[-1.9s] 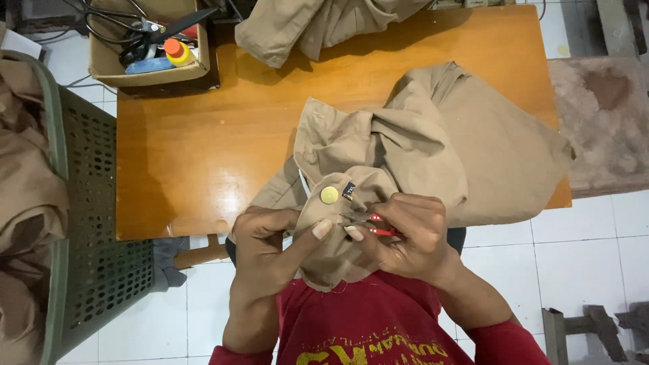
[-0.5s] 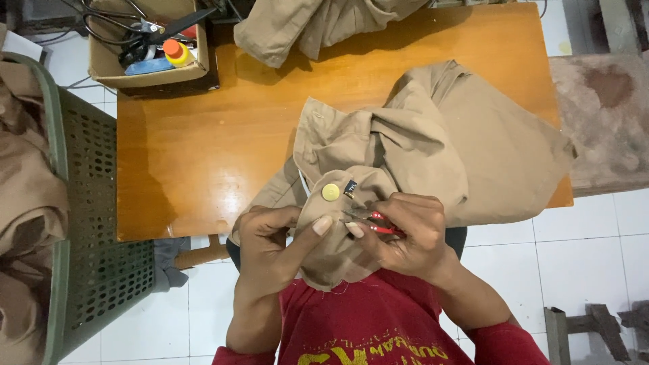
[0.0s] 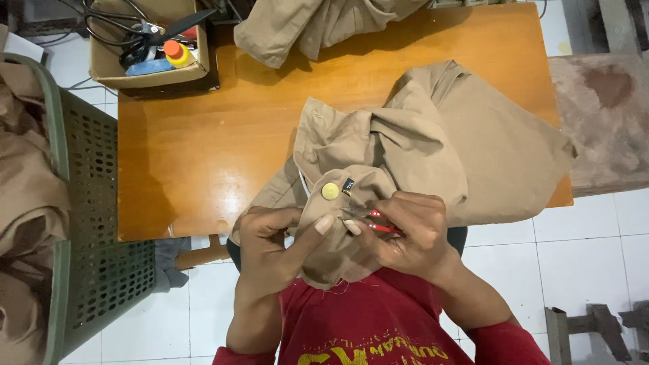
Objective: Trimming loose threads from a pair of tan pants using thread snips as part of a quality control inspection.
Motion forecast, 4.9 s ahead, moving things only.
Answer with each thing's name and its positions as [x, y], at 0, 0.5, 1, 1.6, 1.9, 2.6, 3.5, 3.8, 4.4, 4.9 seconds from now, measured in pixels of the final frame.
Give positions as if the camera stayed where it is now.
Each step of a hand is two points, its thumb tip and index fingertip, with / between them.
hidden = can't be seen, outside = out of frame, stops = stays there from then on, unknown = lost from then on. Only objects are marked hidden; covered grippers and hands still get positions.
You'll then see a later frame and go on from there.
red-handled thread snips: [373, 220] [375, 219] [374, 215] [384, 213] [388, 225] [396, 233] [379, 222] [378, 223] [378, 223] [398, 237]
left hand: [328, 228]/[318, 237] [326, 224]/[320, 235] [328, 220]/[319, 236] [324, 219]/[317, 232] [326, 218]/[321, 229] [339, 217]/[342, 220] [351, 226]/[336, 257] [356, 229]/[335, 259] [354, 228]/[335, 260] [345, 225]/[347, 237]
right hand: [352, 221]/[372, 217] [352, 218]/[370, 212] [350, 217]/[365, 208] [365, 213]/[372, 212] [347, 236]/[368, 209] [365, 207]/[361, 208] [372, 226]/[378, 205] [373, 226]/[379, 205] [375, 223]/[378, 206] [350, 234]/[376, 205]

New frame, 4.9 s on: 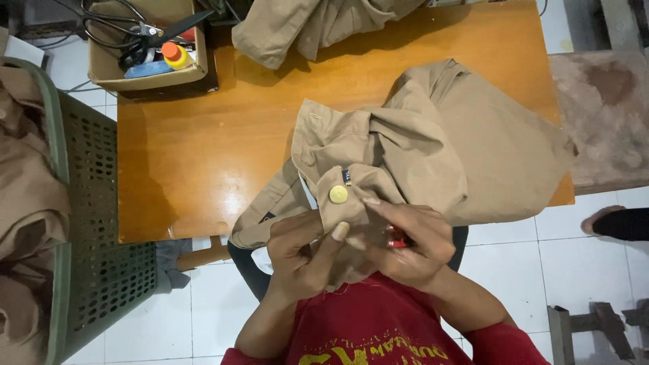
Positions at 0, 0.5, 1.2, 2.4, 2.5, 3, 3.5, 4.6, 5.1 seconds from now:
tan pants: [408, 161] [408, 161] [404, 167] [355, 166] [340, 141] [381, 152] [389, 159] [377, 114] [393, 137]
red-handled thread snips: [396, 237] [402, 235] [438, 204] [529, 113] [581, 88] [506, 196] [460, 213] hidden [610, 84]
left hand: [343, 225]/[345, 237] [329, 214]/[337, 232] [287, 196]/[303, 190] [138, 107]/[139, 87] [83, 51]/[104, 40] [152, 108]/[150, 93] [216, 189]/[187, 181] [240, 98]/[245, 98] [256, 115]/[269, 109]
right hand: [349, 234]/[375, 205] [374, 211]/[371, 209] [395, 191]/[424, 211] [488, 81]/[503, 121] [526, 45]/[549, 87] [476, 169]/[485, 195] [430, 206]/[457, 219] [501, 63]/[550, 109] [523, 33]/[562, 76]

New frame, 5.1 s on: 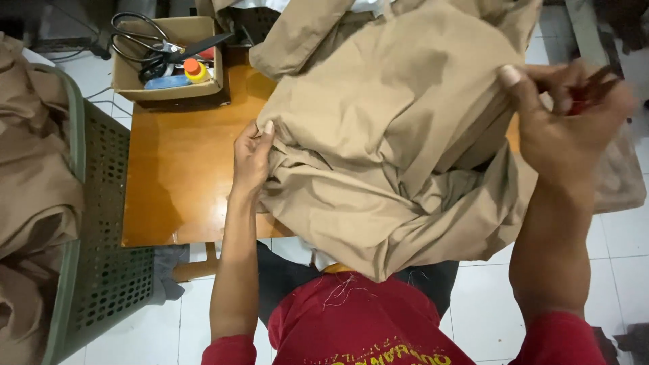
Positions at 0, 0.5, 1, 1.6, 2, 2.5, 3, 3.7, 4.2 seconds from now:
tan pants: [396, 147] [394, 148] [390, 171] [390, 171] [391, 169] stops
red-handled thread snips: [581, 104] [617, 58] [522, 31] [436, 208] [427, 221] [442, 226] [434, 237] [441, 231] [449, 226]
left hand: [271, 123]/[281, 119] [290, 149]/[297, 154] [320, 174]/[302, 185] [346, 200]/[341, 179] [355, 207]/[347, 177] [362, 210]/[341, 172] [354, 214]/[349, 180] [350, 217]/[358, 197] [362, 217]/[338, 225]
right hand: [508, 61]/[541, 97] [562, 5]/[604, 55] [494, 21]/[516, 44] [393, 204]/[403, 201] [384, 209]/[388, 204] [400, 213]/[401, 210] [382, 220]/[384, 209] [384, 219]/[387, 212] [395, 219]/[400, 215]

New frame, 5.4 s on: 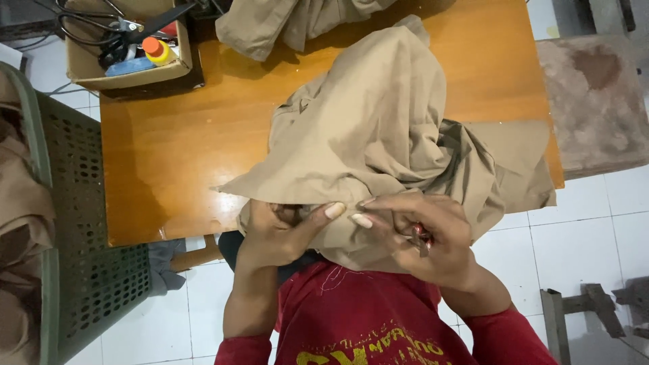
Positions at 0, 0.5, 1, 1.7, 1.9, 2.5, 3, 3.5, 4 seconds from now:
red-handled thread snips: [422, 237] [416, 224] [431, 220] [416, 207] [411, 208] [405, 208] stops
left hand: [338, 206]/[330, 184] [335, 212]/[338, 192] [344, 205]/[340, 174] [349, 209]/[342, 183] [349, 211]/[342, 186] [359, 204]/[348, 171] [354, 209]/[345, 176] [355, 207]/[342, 168] [356, 213]/[340, 168]
right hand: [369, 220]/[367, 203] [371, 203]/[364, 202] [379, 205]/[386, 196] [402, 215]/[405, 186] [399, 216]/[406, 191] [394, 210]/[396, 196] [388, 210]/[397, 196] [390, 207]/[397, 197] [387, 213]/[395, 197]

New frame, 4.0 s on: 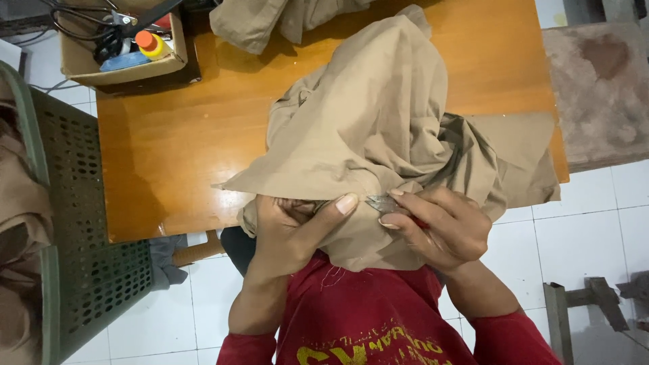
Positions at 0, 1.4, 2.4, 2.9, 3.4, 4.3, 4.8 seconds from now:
tan pants: [378, 150] [374, 154] [371, 154] [368, 160] [371, 160] [309, 109] [311, 124]
red-handled thread snips: [400, 209] [417, 172] [560, 148] [455, 179] [461, 134] outside [557, 123]
left hand: [352, 212]/[337, 166] [302, 192]/[293, 168] [320, 200]/[306, 155] [249, 202]/[244, 213] [308, 179]/[268, 140] [57, 99]/[68, 111] [280, 157]/[247, 140]
right hand: [383, 212]/[393, 195] [374, 172]/[413, 182] [474, 109]/[521, 154] [411, 196]/[446, 199] [436, 148]/[453, 153] [633, 81]/[634, 90] [509, 122]/[535, 139]

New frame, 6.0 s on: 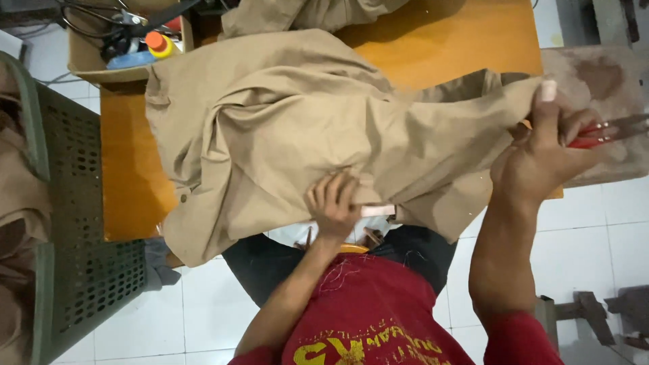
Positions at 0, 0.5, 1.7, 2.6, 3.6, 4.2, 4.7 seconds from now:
tan pants: [319, 142] [322, 140] [316, 138] [335, 122] [342, 123] [342, 126] [319, 110]
red-handled thread snips: [600, 134] [592, 124] [445, 106] [550, 89] [583, 54] [595, 57] [573, 54]
left hand: [350, 194]/[354, 178] [298, 153]/[304, 142] [310, 172]/[293, 132] [209, 59]/[211, 54] [231, 162]/[210, 152] [123, 75]/[137, 95] [128, 64]/[147, 40]
right hand: [553, 88]/[579, 135] [562, 73]/[563, 132] [396, 107]/[433, 128] [472, 69]/[528, 119] [526, 31]/[560, 69] [545, 33]/[583, 67] [524, 42]/[553, 80]

